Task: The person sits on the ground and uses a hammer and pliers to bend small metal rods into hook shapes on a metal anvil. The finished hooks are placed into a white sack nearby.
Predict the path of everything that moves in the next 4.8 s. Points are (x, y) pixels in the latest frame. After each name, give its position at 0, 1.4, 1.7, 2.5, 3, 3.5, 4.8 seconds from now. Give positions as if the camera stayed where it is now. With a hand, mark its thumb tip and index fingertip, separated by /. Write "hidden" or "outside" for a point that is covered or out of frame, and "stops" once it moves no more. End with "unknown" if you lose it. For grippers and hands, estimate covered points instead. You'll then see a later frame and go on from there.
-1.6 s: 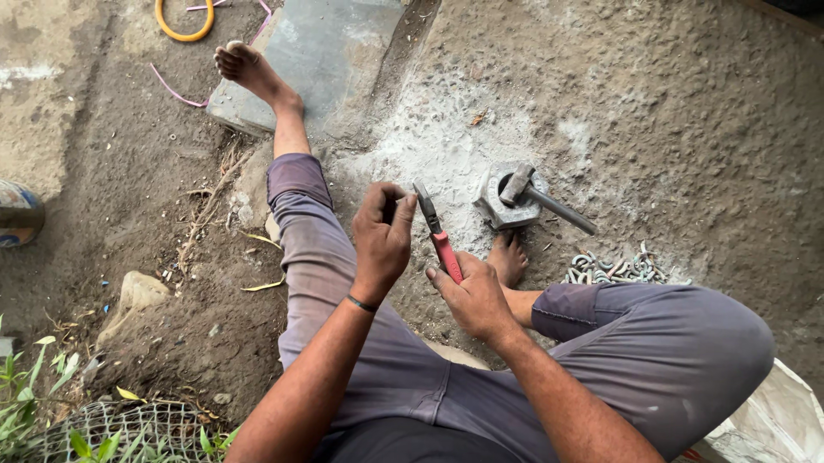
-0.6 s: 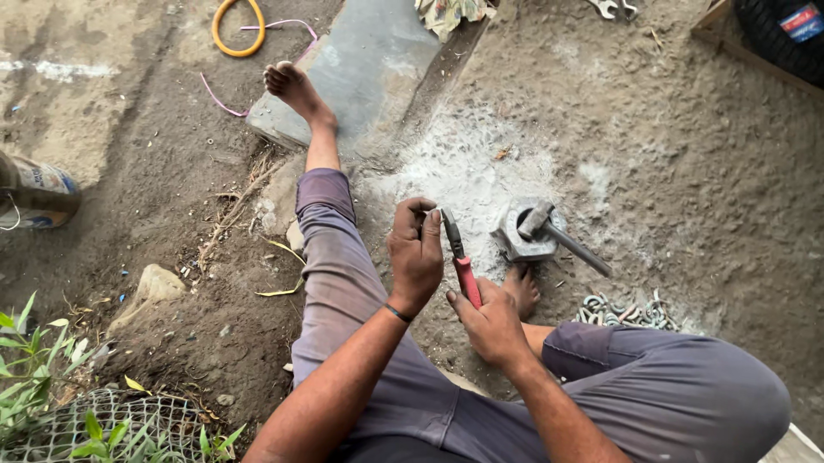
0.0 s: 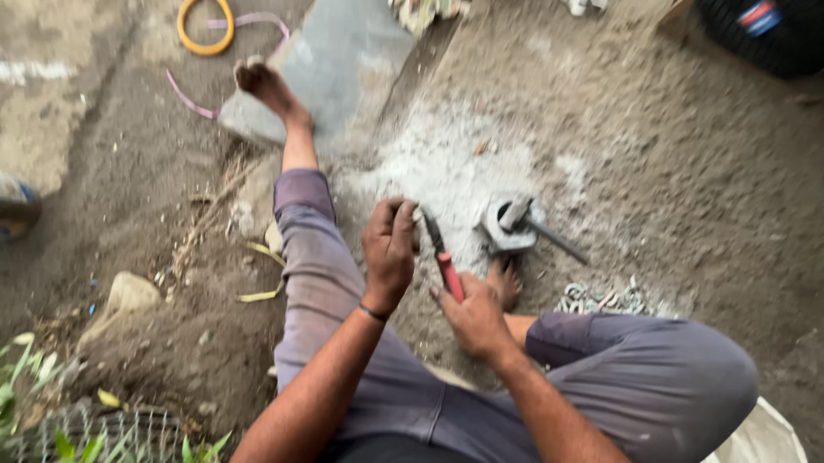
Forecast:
red-handled pliers: (443, 256) (445, 260) (450, 256) (448, 258) (445, 257) (450, 254) outside
left hand: (409, 209)/(413, 205) (418, 214)/(421, 219) (422, 213)/(415, 235) (429, 223)/(417, 236) (416, 211)/(413, 241) (425, 213)/(416, 233) (426, 229)/(419, 242)
right hand: (437, 290)/(451, 295) (436, 292)/(454, 304) (440, 290)/(459, 302) (439, 292)/(457, 304) (440, 291)/(456, 298) (440, 286)/(456, 296) (808, 288)/(784, 289)

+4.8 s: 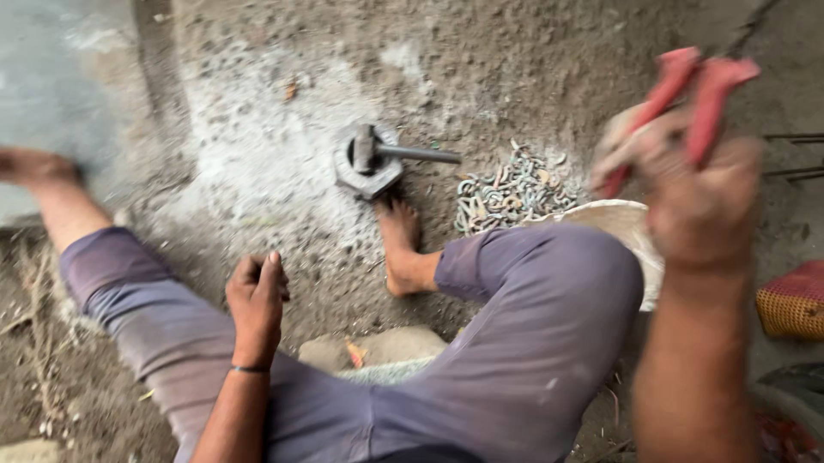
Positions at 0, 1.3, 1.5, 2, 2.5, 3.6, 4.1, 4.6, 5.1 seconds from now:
red-handled pliers: (711, 75) (489, 160) (418, 183) (396, 190) (395, 190) (332, 209) (338, 210) (341, 209) (336, 203)
metal-handled hammer: (391, 152) (391, 152) (391, 152) (391, 152) (391, 152) (397, 175) (377, 171) (448, 168) (401, 170)
small metal rod piece: hidden hidden (356, 146) (359, 160) (358, 161) (346, 173) (352, 174) (358, 176) (353, 168)
left hand: (275, 252)/(279, 269) (345, 179)/(344, 178) (353, 157)/(351, 156) (358, 167)/(352, 167) (359, 169)/(352, 171) (337, 228)/(331, 218) (337, 227)/(333, 224) (340, 222)/(336, 223) (337, 224)/(332, 217)
right hand: (642, 146)/(622, 153) (481, 177)/(483, 172) (427, 204)/(425, 189) (402, 211)/(392, 200) (401, 206)/(395, 204) (414, 194)/(429, 191) (389, 186)/(409, 187) (398, 173)/(411, 176) (411, 192)/(427, 205)

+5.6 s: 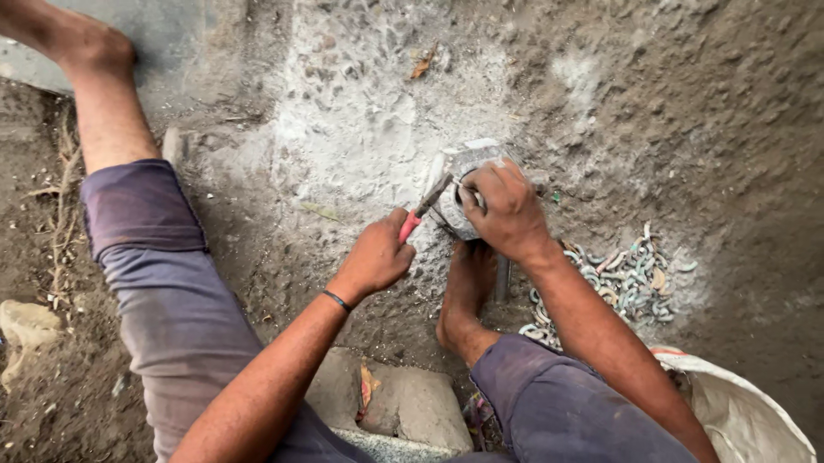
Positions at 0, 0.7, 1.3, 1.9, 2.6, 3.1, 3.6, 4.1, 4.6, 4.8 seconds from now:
red-handled pliers: (415, 217) (411, 200) (411, 195) (410, 208) (419, 216) (425, 221) (411, 207) (416, 213) (428, 225) (474, 221)
metal-handled hammer: (502, 264) (528, 198) (545, 195) (499, 206) (466, 213) (465, 216) (506, 216) (512, 215) (484, 263) (500, 255)
small metal rod piece: (457, 184) (451, 167) (454, 168) (462, 181) (465, 186) (465, 185) (448, 175) (452, 180) (471, 196) (522, 187)
left hand: (406, 243)/(403, 227) (405, 213)/(400, 212) (408, 204)/(400, 211) (401, 222)/(398, 218) (419, 236)/(410, 226) (426, 242)/(417, 232) (408, 226)/(404, 217) (411, 231)/(410, 223) (421, 251)/(423, 236) (464, 240)/(463, 223)
right hand: (465, 191)/(471, 187) (519, 235)/(530, 236) (511, 214)/(512, 202) (496, 216)/(509, 207) (466, 196)/(477, 194) (469, 195)/(480, 189) (507, 239)/(526, 239) (512, 233)/(506, 249) (484, 203)/(486, 186) (524, 194)/(523, 182)

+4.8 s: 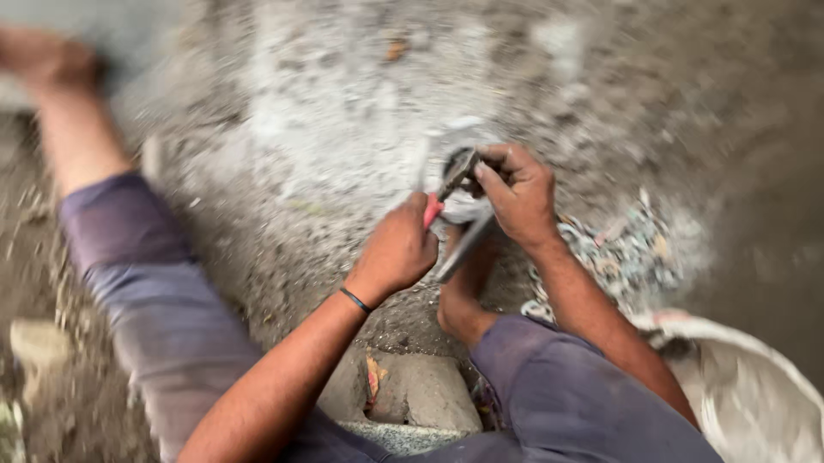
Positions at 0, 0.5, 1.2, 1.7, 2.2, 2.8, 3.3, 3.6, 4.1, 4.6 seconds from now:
red-handled pliers: (436, 202) (556, 206) (490, 235) (478, 230) (448, 223) (409, 217) (379, 196) (379, 199) (385, 196) (380, 203)
metal-handled hammer: (474, 231) (546, 219) (546, 219) (546, 219) hidden hidden (539, 202) (506, 212) (443, 187) (460, 170)
small metal rod piece: hidden hidden (671, 142) (674, 137) (490, 189) (442, 170) (410, 157) (411, 157) (416, 157) (417, 162)
left hand: (430, 223)/(426, 207) (542, 224)/(542, 208) (487, 252)/(475, 248) (467, 254)/(467, 242) (442, 255)/(450, 225) (405, 240)/(410, 217) (375, 219)/(375, 203) (374, 212)/(375, 203) (382, 204)/(380, 203) (376, 222)/(378, 209)
right hand: (481, 166)/(478, 154) (644, 183)/(645, 175) (663, 143)/(668, 136) (666, 134)/(668, 129) (499, 183)/(501, 176) (496, 190)/(501, 179) (535, 226)/(544, 224) (496, 228)/(495, 212) (441, 204)/(445, 191) (466, 172)/(479, 174)

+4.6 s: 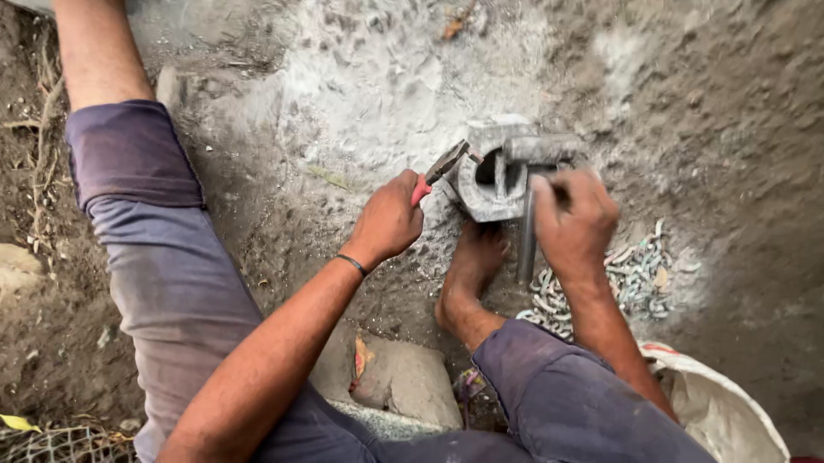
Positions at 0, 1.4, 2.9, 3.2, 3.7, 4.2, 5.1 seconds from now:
red-handled pliers: (424, 186) (435, 184) (429, 185) (432, 193) (430, 193) (417, 232) (392, 230)
metal-handled hammer: (533, 180) (528, 166) (525, 201) (527, 208) (507, 192) stops
small metal rod piece: (474, 156) (481, 153) (472, 149) (480, 166) (474, 162) (485, 224) hidden
left hand: (414, 205)/(419, 192) (428, 189)/(419, 190) (426, 192)/(419, 195) (427, 197)/(419, 196) (427, 194)/(418, 198) (406, 240)/(409, 229) (395, 230)/(393, 231)
right hand: (527, 182)/(537, 187) (518, 185)/(519, 189) (519, 231)/(542, 227) (528, 229)/(528, 234) (516, 215)/(513, 229) (499, 223)/(485, 249) (490, 200)/(502, 219)

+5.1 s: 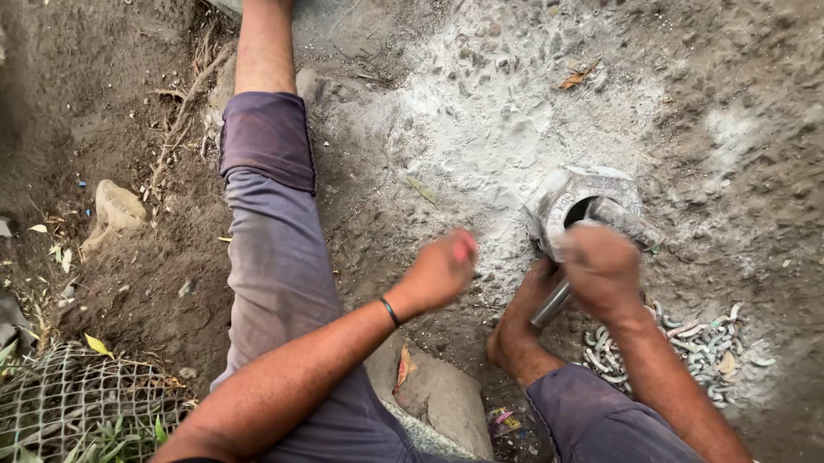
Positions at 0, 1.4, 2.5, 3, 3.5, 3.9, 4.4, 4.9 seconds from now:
red-handled pliers: (463, 246) (449, 218) (444, 220) (439, 234) (445, 241) (444, 243) (403, 268) (419, 257)
metal-handled hammer: (592, 242) (594, 262) (614, 255) stops
left hand: (467, 247)/(463, 247) (440, 235)/(442, 222) (441, 236)/(436, 225) (432, 248)/(428, 238) (446, 253)/(439, 245) (444, 255)/(438, 245) (389, 283)/(389, 275) (414, 266)/(401, 253)
right hand: (567, 241)/(572, 263) (603, 227)/(616, 231) (676, 264)/(681, 263) (743, 319)/(745, 318) (605, 378)/(623, 368) (669, 449)/(687, 443) (612, 324)/(621, 319) (627, 325)/(630, 333)

